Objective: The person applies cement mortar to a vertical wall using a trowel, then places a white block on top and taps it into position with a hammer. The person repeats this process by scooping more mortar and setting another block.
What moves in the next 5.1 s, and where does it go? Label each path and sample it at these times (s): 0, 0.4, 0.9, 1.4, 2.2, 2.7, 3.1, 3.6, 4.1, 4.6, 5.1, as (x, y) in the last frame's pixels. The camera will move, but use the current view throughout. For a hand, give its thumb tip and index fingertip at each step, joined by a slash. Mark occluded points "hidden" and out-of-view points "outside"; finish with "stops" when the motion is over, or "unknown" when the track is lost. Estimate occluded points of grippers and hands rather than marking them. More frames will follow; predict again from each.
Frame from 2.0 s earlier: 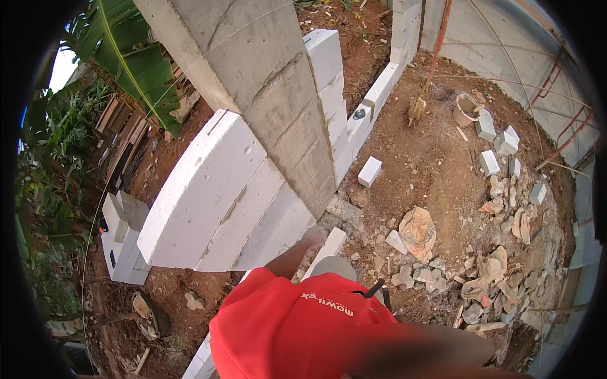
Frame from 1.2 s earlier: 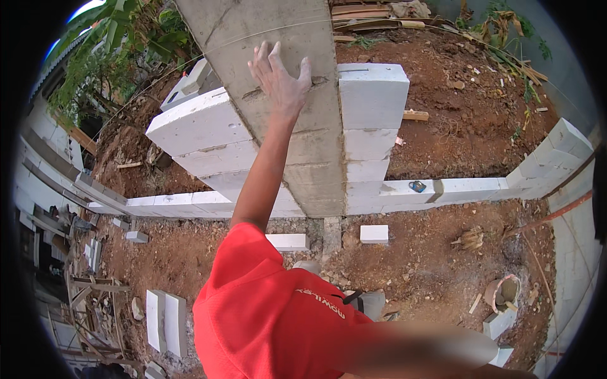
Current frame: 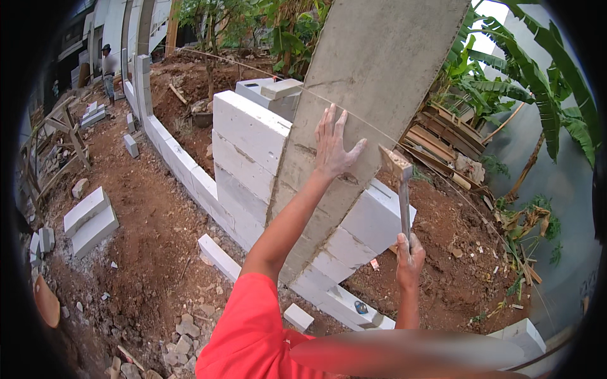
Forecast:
metal-handled hatchet hammer: (404, 201) (412, 152) (406, 139) (388, 128) (383, 127) (425, 274) (347, 333) (328, 318) (283, 287) (288, 289) (199, 173)
left hand: (363, 143)/(344, 111) (320, 108)/(312, 86) (304, 111)/(305, 100) (307, 116)/(306, 105) (307, 117)/(308, 105) unknown
right hand: (402, 236)/(399, 247) (413, 192)/(420, 206) (402, 169)/(414, 175) (403, 158)/(417, 168) (395, 156)/(410, 164) (401, 268)/(401, 280) (333, 340)/(334, 349) (319, 314)/(314, 314) (277, 278)/(268, 277) (286, 281)/(281, 278) (195, 176)/(216, 167)

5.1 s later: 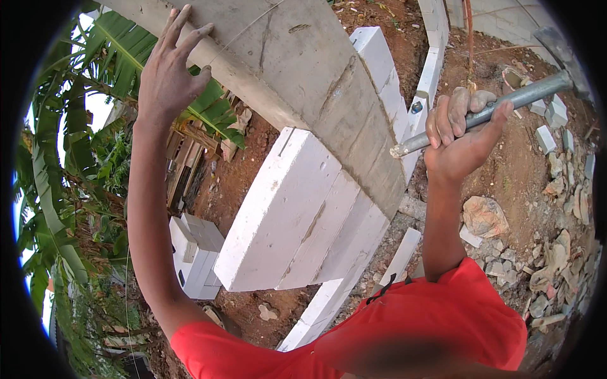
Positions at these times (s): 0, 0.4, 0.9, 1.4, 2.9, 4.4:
metal-handled hatchet hammer: (507, 101) (310, 95) (307, 78) (320, 78) (418, 47) (396, 59)
left hand: (198, 61)/(212, 25) (205, 63)/(212, 28) (210, 65)/(217, 33) (209, 70)/(218, 39) (211, 67)/(217, 35) (217, 63)/(220, 31)
right hand: (510, 107)/(475, 109) (322, 68)/(306, 94) (310, 59)/(298, 87) (326, 64)/(315, 91) (389, 41)/(372, 68) (328, 57)/(325, 84)

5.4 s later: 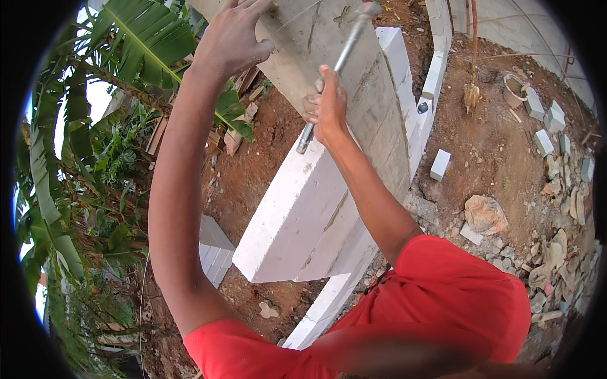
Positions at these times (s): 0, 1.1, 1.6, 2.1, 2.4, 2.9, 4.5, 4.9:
metal-handled hatchet hammer: (338, 68) (343, 80) (345, 77) (362, 74) (372, 51) (365, 41) (440, 90) (436, 85)
left hand: (264, 43)/(271, 12) (257, 53)/(264, 23) (254, 51)/(263, 19) (256, 51)/(264, 17) (264, 42)/(274, 10) (261, 42)/(275, 9) (316, 67)/(304, 30) (310, 63)/(298, 29)
right hand: (341, 66)/(338, 86) (340, 73)/(331, 100) (343, 69)/(332, 95) (352, 70)/(338, 96) (367, 46)/(358, 68) (356, 39)/(347, 57) (423, 92)/(428, 115) (420, 89)/(429, 114)

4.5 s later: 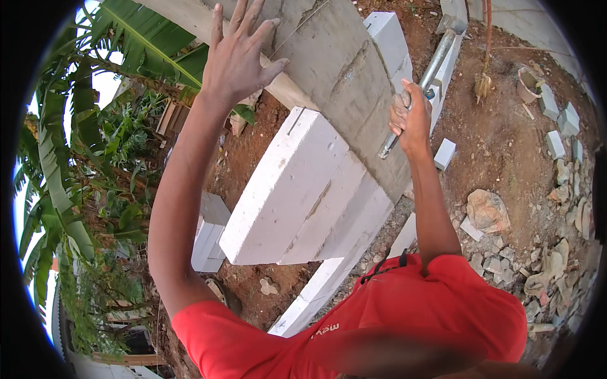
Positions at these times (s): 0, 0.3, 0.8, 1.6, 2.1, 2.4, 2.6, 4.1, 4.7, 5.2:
metal-handled hatchet hammer: (427, 78) (421, 72) (419, 64) (425, 67) (347, 67) (336, 68) (308, 73) (284, 86) (328, 76) (459, 42)
left hand: (284, 59)/(270, 23) (281, 54)/(268, 20) (284, 46)/(270, 21) (267, 49)/(271, 22) (226, 40)/(232, 9) (215, 51)/(229, 21) (222, 42)/(240, 14) (222, 47)/(235, 15) (229, 49)/(237, 18) (218, 45)/(234, 15)
right hand: (406, 80)/(411, 105) (403, 77)/(412, 103) (399, 75)/(410, 99) (423, 69)/(414, 99) (339, 75)/(317, 104) (325, 75)/(299, 117) (308, 81)/(294, 109) (282, 82)/(279, 115) (309, 78)/(306, 108) (420, 33)/(383, 44)

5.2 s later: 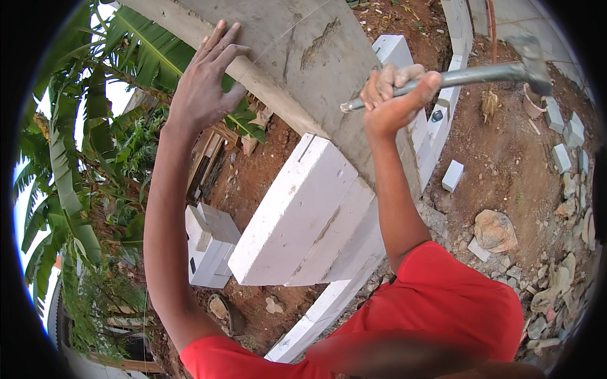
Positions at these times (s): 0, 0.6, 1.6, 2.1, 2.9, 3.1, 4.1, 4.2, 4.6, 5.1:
metal-handled hatchet hammer: (460, 78) (338, 65) (336, 75) (327, 82) (427, 80) (314, 95) (323, 102) (404, 96) (318, 107) (331, 112)
left hand: (229, 82)/(243, 51) (231, 82)/(245, 50) (234, 88)/(246, 55) (234, 84)/(246, 50) (241, 84)/(246, 51) (237, 93)/(241, 60) stops
right hand: (422, 72)/(387, 84) (346, 55)/(332, 82) (337, 62)/(331, 87) (334, 64)/(326, 92) (385, 75)/(361, 95) (316, 82)/(310, 114) (317, 97)/(307, 130) (368, 96)/(343, 126) (312, 107)/(303, 137) (314, 116)/(305, 147)

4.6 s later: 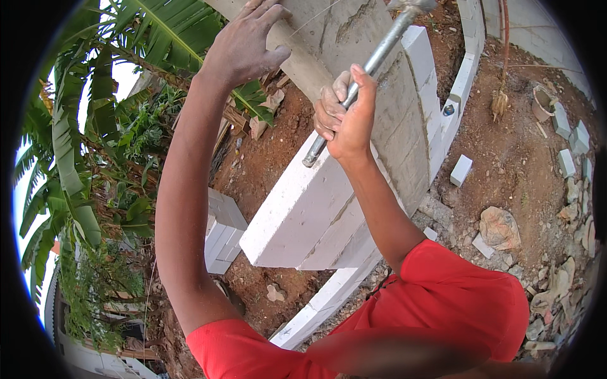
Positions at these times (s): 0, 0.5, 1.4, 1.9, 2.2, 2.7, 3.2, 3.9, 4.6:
metal-handled hatchet hammer: (366, 72) (383, 77) (318, 92) (353, 123) (426, 149) (453, 216) (456, 226) (457, 156) (452, 49)
left hand: (280, 46)/(285, 16) (279, 48)/(287, 17) (276, 46)/(278, 12) (285, 47)/(285, 13) (315, 68)/(316, 31) (322, 67)/(327, 38) (324, 72)/(331, 44) (287, 61)/(304, 40) (268, 42)/(286, 14)
right hand: (361, 70)/(347, 101) (366, 78)/(351, 109) (290, 107)/(312, 127) (324, 129)/(340, 146) (394, 164)/(405, 175) (438, 227)/(438, 232) (445, 230)/(442, 236) (456, 169)/(449, 179) (452, 46)/(423, 59)

